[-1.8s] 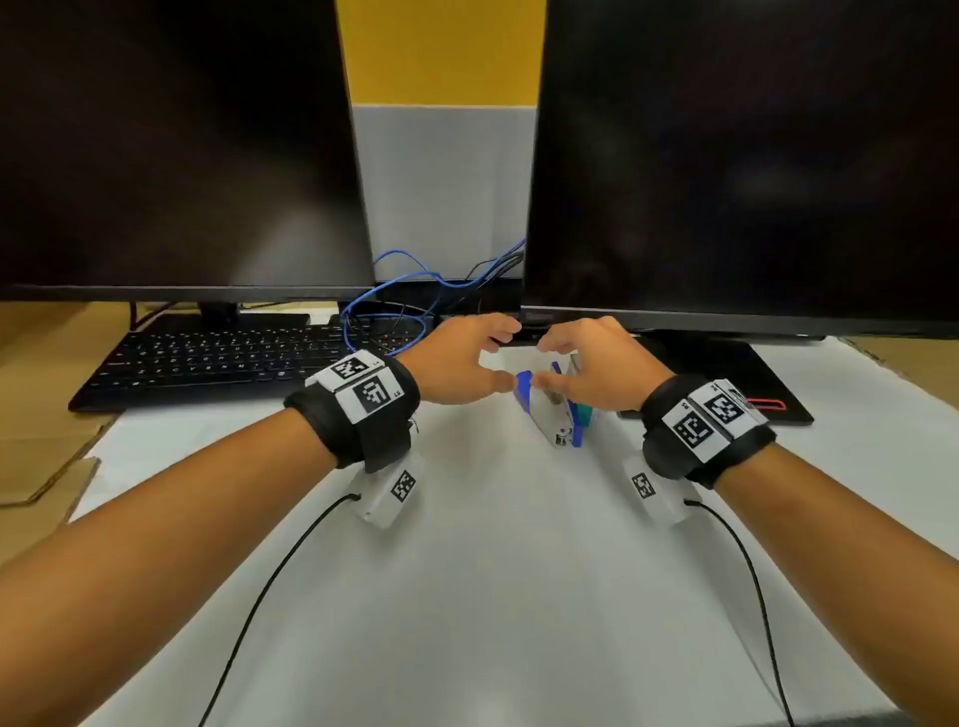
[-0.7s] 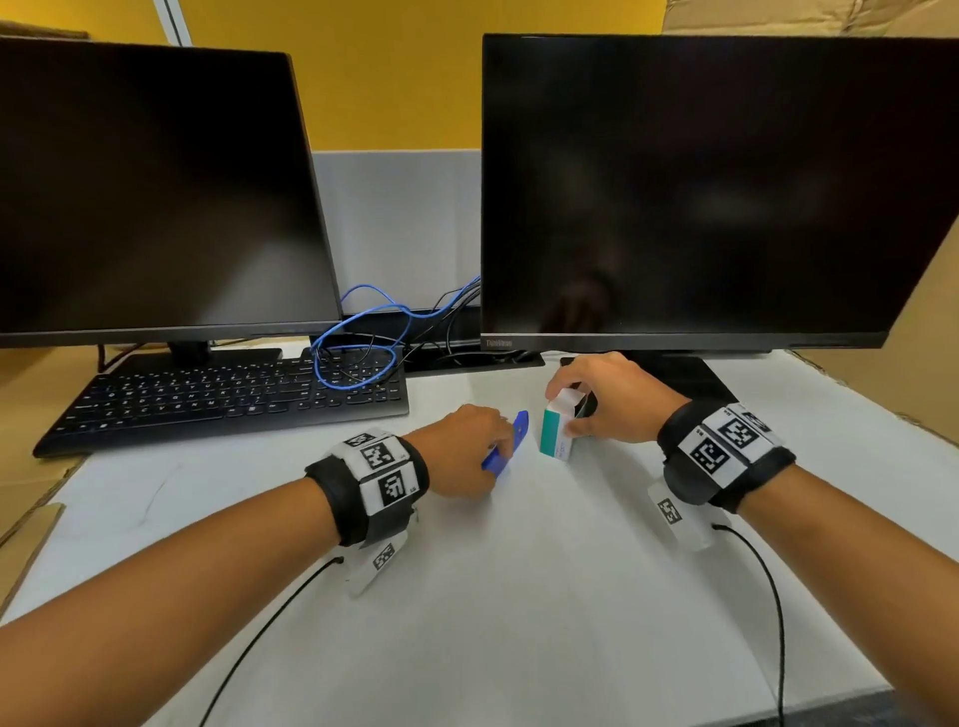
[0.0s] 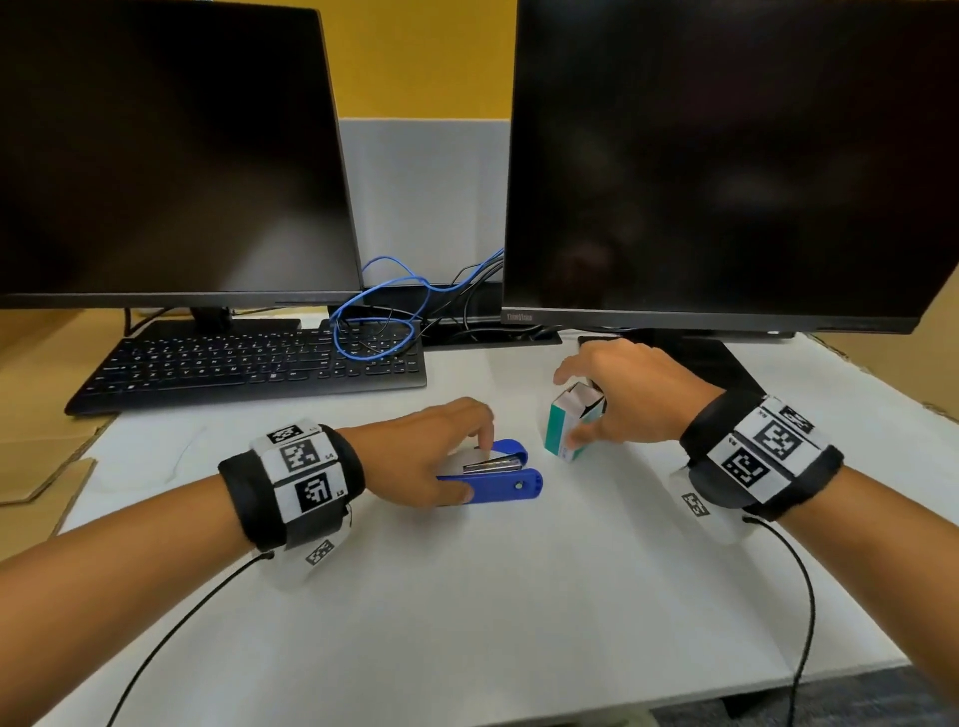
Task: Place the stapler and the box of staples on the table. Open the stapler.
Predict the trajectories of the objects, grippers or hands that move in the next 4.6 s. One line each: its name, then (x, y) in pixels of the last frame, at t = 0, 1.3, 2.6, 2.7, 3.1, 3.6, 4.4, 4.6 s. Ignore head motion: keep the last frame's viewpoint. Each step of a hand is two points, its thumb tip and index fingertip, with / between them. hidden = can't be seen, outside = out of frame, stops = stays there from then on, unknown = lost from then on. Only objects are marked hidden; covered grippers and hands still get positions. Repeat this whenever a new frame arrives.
blue and white stapler: (489, 474) (484, 482) (495, 475) (496, 476) (498, 479) (471, 480) (462, 489) (469, 490)
left hand: (468, 493)/(485, 454) (504, 493)/(490, 455) (496, 481)/(497, 449) (499, 483)/(509, 446) (533, 478)/(536, 451) (427, 446)/(397, 419) (397, 491)/(371, 478) (407, 490)/(391, 479)
right hand: (562, 440)/(555, 381) (534, 503)/(534, 491) (552, 505)/(550, 505) (551, 507)/(549, 505) (558, 500)/(560, 511) (545, 503)/(559, 505) (557, 501)/(551, 499) (564, 509)/(549, 499)

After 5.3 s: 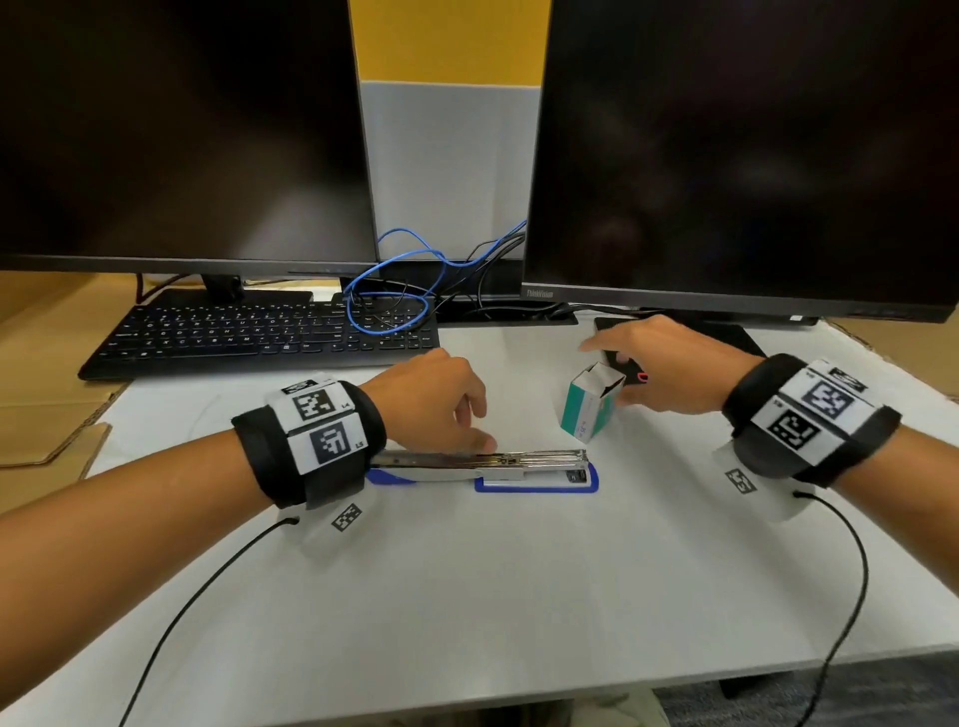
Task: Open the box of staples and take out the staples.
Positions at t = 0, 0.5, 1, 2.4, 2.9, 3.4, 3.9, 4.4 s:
small green and white staple box: (590, 400) (533, 419) (533, 422) (533, 426) (532, 425) (541, 417) stops
left hand: (499, 441)/(483, 417) (530, 406)/(529, 380) (518, 411)/(547, 403) (522, 411)/(504, 410) (521, 410)/(505, 411) (540, 384)/(515, 370) (528, 369)/(526, 369) (509, 356)/(506, 354)
right hand: (619, 401)/(585, 354) (542, 411)/(547, 387) (541, 412)/(556, 392) (527, 404)/(519, 406) (531, 403)/(525, 404) (537, 378)/(533, 377) (544, 367)/(542, 366) (545, 391)/(540, 367)

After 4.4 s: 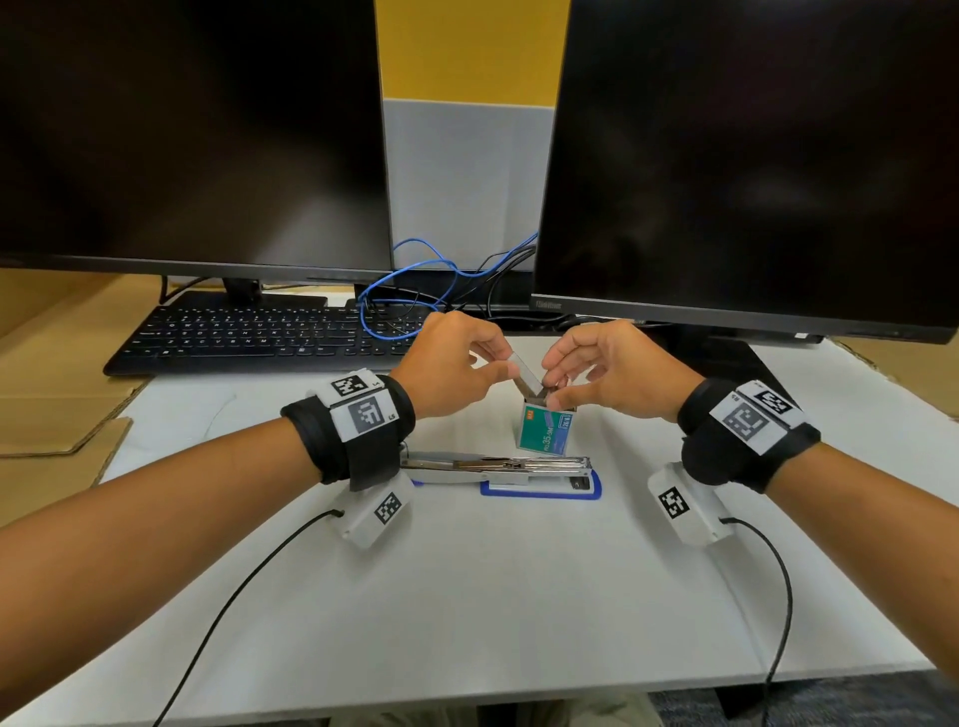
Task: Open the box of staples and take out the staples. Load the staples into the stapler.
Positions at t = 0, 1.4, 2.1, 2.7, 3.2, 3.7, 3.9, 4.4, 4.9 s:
silver strip of staples: (526, 375) (536, 455) (543, 461) (550, 463) (549, 465) (550, 468) (551, 471) hidden hidden
left hand: (517, 364)/(514, 362) (531, 467)/(533, 453) (536, 466)/(530, 460) (536, 463)/(530, 461) (536, 478)/(537, 459) (538, 484)/(532, 461) (535, 484)/(532, 461) (460, 491)/(449, 469) (482, 469)/(476, 432)
right hand: (552, 399)/(547, 375) (545, 458)/(529, 443) (550, 470)/(538, 455) (558, 480)/(557, 459) (561, 484)/(555, 458) (569, 487)/(550, 465) (579, 486)/(561, 467) (576, 481)/(558, 465) (575, 479)/(553, 461)

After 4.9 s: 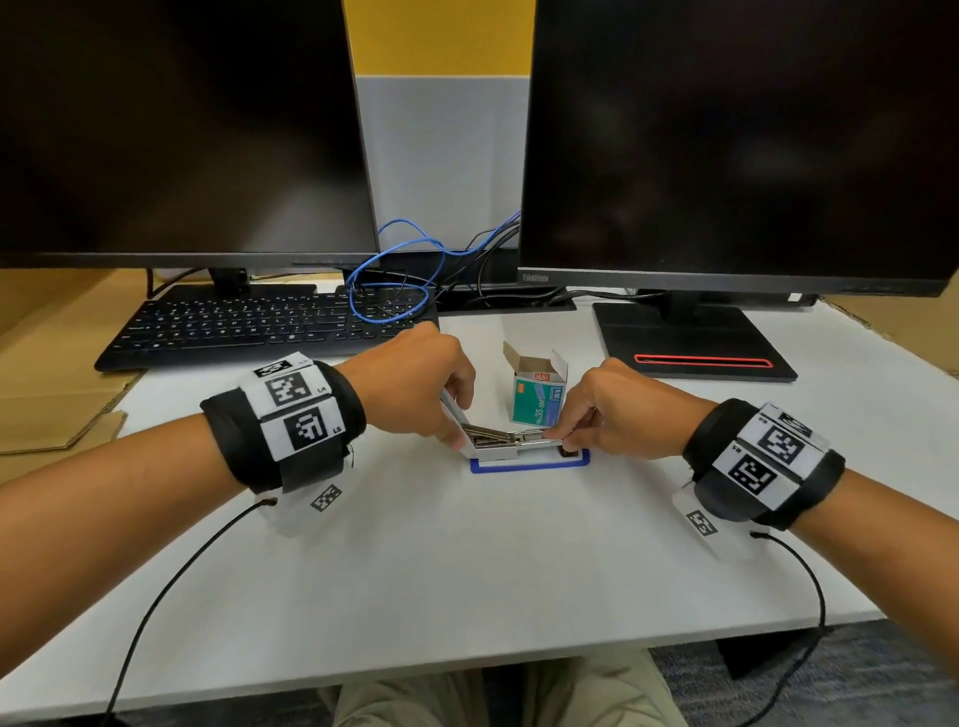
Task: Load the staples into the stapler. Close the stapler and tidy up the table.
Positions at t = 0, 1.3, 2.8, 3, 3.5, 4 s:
blue and white stapler: (502, 442) (528, 443) (523, 441) (523, 441) (524, 441) (496, 395)
small green and white staple box: (538, 393) (538, 393) (531, 391) (532, 390) (559, 363) (577, 356)
left hand: (473, 441)/(466, 406) (530, 452)/(525, 423) (533, 379)/(531, 349) (535, 375)/(533, 355) (549, 452)/(539, 419) (534, 387)/(510, 341)
right hand: (567, 447)/(545, 431) (565, 461)/(566, 421) (549, 392)/(544, 362) (549, 390)/(534, 351) (564, 355)/(560, 332) (570, 346)/(583, 333)

